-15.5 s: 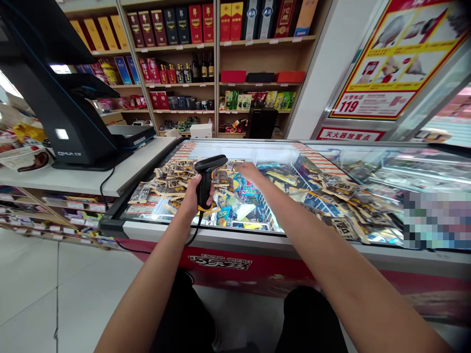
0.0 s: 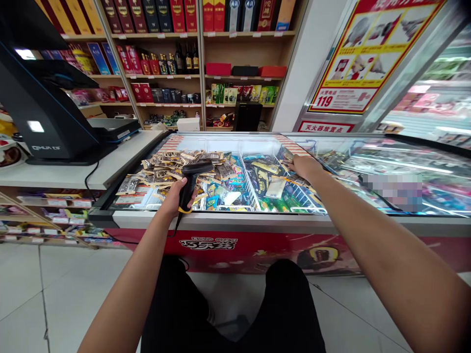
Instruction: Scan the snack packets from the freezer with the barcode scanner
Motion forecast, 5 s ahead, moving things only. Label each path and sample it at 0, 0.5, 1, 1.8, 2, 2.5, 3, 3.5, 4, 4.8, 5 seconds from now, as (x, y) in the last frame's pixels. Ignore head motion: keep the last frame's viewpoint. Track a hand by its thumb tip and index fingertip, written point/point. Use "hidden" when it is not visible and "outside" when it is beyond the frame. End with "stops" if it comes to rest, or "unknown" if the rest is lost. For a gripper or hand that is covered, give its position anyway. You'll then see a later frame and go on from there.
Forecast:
black and yellow barcode scanner: (191, 179) (189, 180) (194, 184) (183, 175) (183, 175) (184, 175) (185, 179) (187, 181) stops
brown and gold snack packet: (287, 157) (251, 151) (229, 154) (222, 155) (209, 154) (212, 159) (212, 159) hidden hidden hidden hidden
orange-edged snack packet: hidden hidden hidden hidden hidden hidden hidden (327, 173) (291, 156) (234, 168) (234, 168)
left hand: (187, 177)/(197, 184) (186, 177)/(197, 183) (193, 180)/(197, 194) (180, 173)/(192, 178) (179, 173)/(191, 178) (180, 173)/(192, 179) (182, 176)/(194, 181) (184, 179)/(194, 183) (186, 181)/(195, 188) stops
right hand: (288, 166)/(292, 163) (249, 153)/(251, 151) (226, 160)/(231, 162) (222, 151)/(224, 151) (211, 149)/(214, 151) (237, 156)/(236, 157) (303, 173)/(318, 174) (315, 177)/(338, 167) (285, 161)/(294, 153) (233, 167)/(235, 163) (233, 168)/(237, 161)

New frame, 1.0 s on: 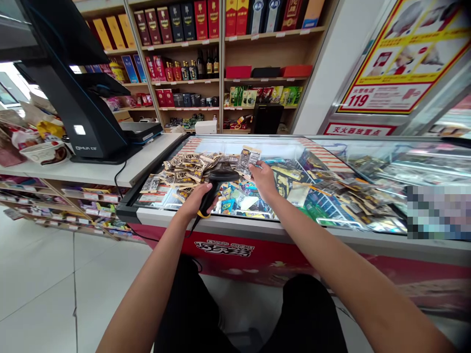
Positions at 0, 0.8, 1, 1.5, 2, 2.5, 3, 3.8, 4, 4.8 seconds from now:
black and yellow barcode scanner: (213, 187) (202, 178) (203, 178) (204, 178) (204, 182) (206, 184) stops
brown and gold snack packet: (249, 158) (242, 159) (228, 157) (231, 162) (231, 162) hidden hidden hidden hidden hidden
orange-edged snack packet: hidden hidden hidden hidden hidden (363, 182) (319, 161) (253, 172) (253, 172) (243, 172)
left hand: (213, 183)/(216, 197) (200, 175)/(211, 181) (199, 176)/(210, 181) (200, 176)/(211, 182) (201, 179)/(212, 183) (204, 182)/(212, 186) stops
right hand: (246, 163)/(250, 166) (242, 154)/(243, 155) (230, 152)/(233, 154) (257, 160)/(256, 161) (333, 181)/(351, 182) (348, 185)/(379, 176) (312, 167)/(323, 158) (253, 171)/(255, 167) (253, 172)/(256, 165) (248, 168)/(251, 168)

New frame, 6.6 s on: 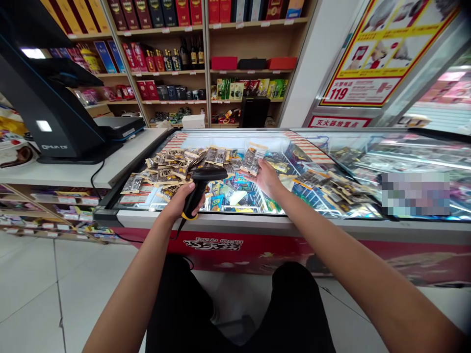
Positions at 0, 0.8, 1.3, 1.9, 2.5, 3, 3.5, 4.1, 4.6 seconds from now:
brown and gold snack packet: (253, 160) (242, 163) hidden hidden hidden hidden hidden hidden hidden
orange-edged snack packet: hidden hidden hidden hidden (248, 158) (250, 161) (247, 160) (232, 163) hidden
right hand: (256, 155)/(248, 156) (245, 163)/(250, 157) (252, 167)/(256, 161) unknown

